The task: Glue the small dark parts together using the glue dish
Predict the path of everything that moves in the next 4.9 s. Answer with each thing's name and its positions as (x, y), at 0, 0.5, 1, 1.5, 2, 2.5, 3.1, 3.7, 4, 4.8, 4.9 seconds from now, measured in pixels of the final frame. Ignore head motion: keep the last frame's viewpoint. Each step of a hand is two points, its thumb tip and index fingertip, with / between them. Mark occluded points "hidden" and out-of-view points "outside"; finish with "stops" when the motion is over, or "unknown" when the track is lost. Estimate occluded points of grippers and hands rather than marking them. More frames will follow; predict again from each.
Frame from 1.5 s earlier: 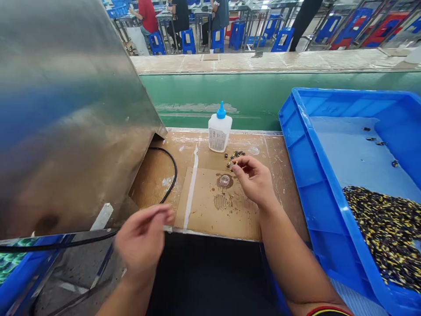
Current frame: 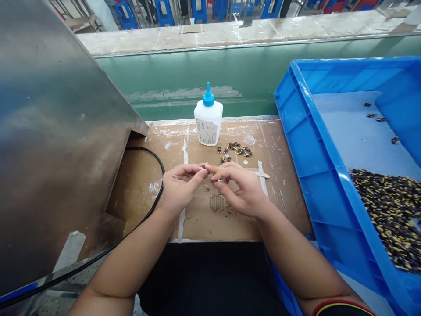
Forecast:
small dark brown round base: (204, 168) (204, 172) (204, 171) (208, 176) (208, 176) (201, 169) stops
small black and yellow figurine: (218, 181) (230, 169) (229, 171) (218, 175) (216, 175) (222, 171) (222, 171) (222, 174) stops
left hand: (208, 170)/(203, 170) (207, 174)/(201, 174) (206, 174)/(203, 172) (209, 185)/(208, 180) (209, 184)/(208, 182) (203, 174)/(200, 174) stops
right hand: (217, 183)/(213, 183) (231, 168)/(234, 167) (230, 173)/(231, 169) (221, 178)/(219, 174) (218, 180)/(217, 178) (226, 174)/(220, 171) (229, 173)/(222, 174) (228, 175)/(222, 176) stops

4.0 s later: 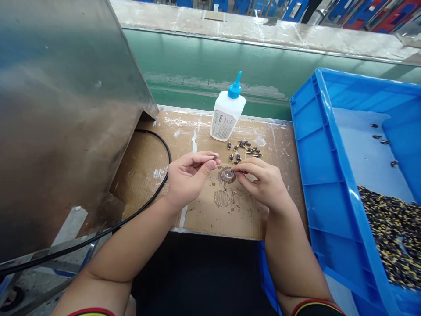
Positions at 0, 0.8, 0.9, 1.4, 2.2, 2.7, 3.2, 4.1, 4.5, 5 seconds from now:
small dark brown round base: (214, 158) (215, 159) (215, 159) (215, 159) (215, 158) (214, 158) (212, 160) (221, 168) stops
left hand: (219, 163)/(216, 163) (219, 163)/(215, 163) (219, 163)/(215, 163) (219, 164)/(215, 163) (219, 163)/(215, 163) (218, 161)/(213, 160) (212, 159)/(208, 163) (221, 169)/(218, 168) stops
right hand: (238, 171)/(233, 172) (237, 172)/(232, 173) (237, 173)/(232, 173) (237, 172)/(231, 172) (241, 170)/(235, 169) (242, 169)/(236, 168) (243, 169)/(241, 169) (232, 175)/(230, 170) stops

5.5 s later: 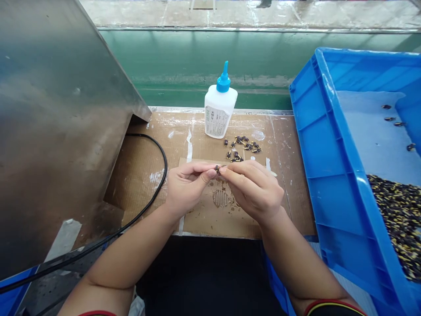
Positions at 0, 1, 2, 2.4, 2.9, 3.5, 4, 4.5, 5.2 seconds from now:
small dark brown round base: (217, 169) (217, 168) (223, 174) (223, 178) (223, 185) (221, 182) (222, 174) (217, 174) (224, 177)
small black and yellow figurine: (220, 169) hidden (224, 180) (224, 184) (225, 191) (224, 187) (222, 172) (215, 166) (221, 169)
left hand: (219, 171)/(218, 169) (217, 173)/(220, 167) (222, 173)/(225, 172) (220, 177)/(221, 185) (221, 184)/(219, 195) (220, 180)/(213, 194) (223, 170)/(216, 184) (220, 169)/(210, 181) (222, 181)/(223, 179)
right hand: (227, 176)/(219, 173) (226, 172)/(216, 170) (229, 172)/(227, 178) (228, 176)/(229, 183) (225, 181)/(229, 189) (224, 178)/(228, 187) (223, 168)/(225, 181) (222, 176)/(220, 176) (228, 177)/(229, 179)

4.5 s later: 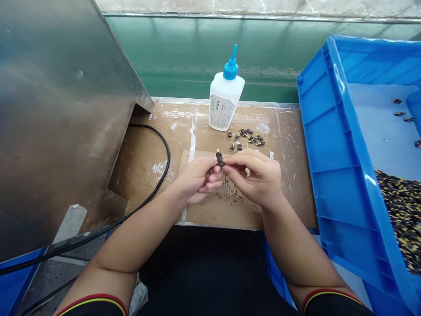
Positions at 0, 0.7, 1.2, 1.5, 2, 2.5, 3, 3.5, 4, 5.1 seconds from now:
small dark brown round base: (221, 164) (229, 167) (220, 160) (220, 160) (217, 160) (218, 159) (219, 157) (219, 157) (220, 160) (228, 175)
small black and yellow figurine: (219, 156) (226, 158) (220, 151) (220, 151) (217, 150) (217, 149) (218, 148) (219, 149) (220, 151) (231, 166)
left hand: (225, 160)/(214, 171) (227, 170)/(228, 168) (217, 161)/(216, 161) (217, 162)/(216, 161) (214, 161)/(214, 160) (215, 161)/(214, 161) (216, 160)/(214, 160) (216, 160)/(215, 160) (217, 162)/(216, 162) (225, 174)/(223, 172)
right hand: (227, 166)/(224, 166) (233, 166)/(234, 169) (334, 146)/(309, 168) (333, 150)/(314, 172) (345, 192)/(325, 217) (283, 220)/(304, 244) (353, 221)/(339, 241) (353, 224)/(337, 243) (256, 223)/(266, 249) (228, 178)/(230, 175)

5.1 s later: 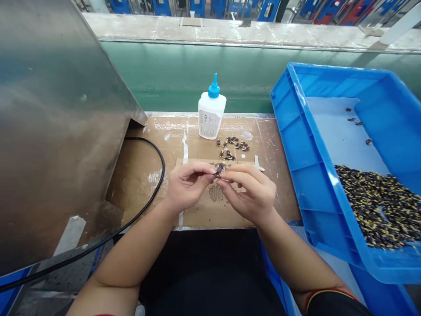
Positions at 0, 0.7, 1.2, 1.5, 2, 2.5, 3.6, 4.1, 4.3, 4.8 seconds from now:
small dark brown round base: (218, 176) (225, 184) (224, 189) (225, 193) (223, 195) (225, 188) (231, 192) (232, 193) (233, 193) (228, 186)
small black and yellow figurine: (220, 169) (227, 176) (225, 180) (225, 184) (222, 186) (226, 181) (230, 189) (230, 191) (229, 193) (228, 183)
left hand: (216, 176)/(214, 174) (221, 183)/(225, 185) (221, 189)/(222, 189) (223, 193)/(224, 192) (224, 196)/(225, 194) (223, 194)/(223, 185) (226, 196)/(234, 192) (228, 200)/(232, 197) (228, 199)/(232, 193) (226, 192)/(227, 184)
right hand: (218, 180)/(219, 176) (228, 186)/(226, 185) (228, 189)/(231, 187) (228, 194)/(230, 194) (227, 196)/(229, 198) (229, 190)/(229, 193) (230, 194)/(233, 191) (232, 192)/(232, 191) (233, 192)/(230, 191) (230, 189)/(229, 182)

